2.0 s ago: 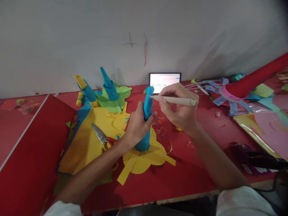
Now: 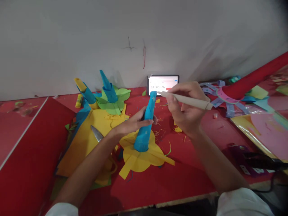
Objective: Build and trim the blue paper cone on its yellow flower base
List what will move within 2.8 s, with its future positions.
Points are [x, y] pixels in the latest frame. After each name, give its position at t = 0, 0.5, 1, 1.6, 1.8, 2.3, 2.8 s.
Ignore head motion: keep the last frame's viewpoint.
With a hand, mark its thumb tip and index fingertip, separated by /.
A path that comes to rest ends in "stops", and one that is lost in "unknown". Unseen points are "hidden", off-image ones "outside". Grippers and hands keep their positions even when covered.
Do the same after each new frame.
blue paper cone on yellow flower base: [144, 135] [148, 129] [149, 121] [155, 118] [154, 116] [151, 115] [154, 111]
white marker pen: [184, 100] [197, 93] [163, 99] [170, 93] [174, 92] [173, 93] [177, 91]
left hand: [156, 120]/[155, 114] [159, 122]/[151, 107] [160, 121]/[148, 110] [159, 120]/[156, 105] [160, 121]/[155, 102] [161, 123]/[153, 105] [157, 121]/[153, 106]
right hand: [169, 94]/[169, 97] [182, 89]/[180, 82] [146, 107]/[156, 100] [153, 100]/[163, 95] [155, 100]/[166, 95] [153, 98]/[160, 91] [158, 95]/[165, 92]

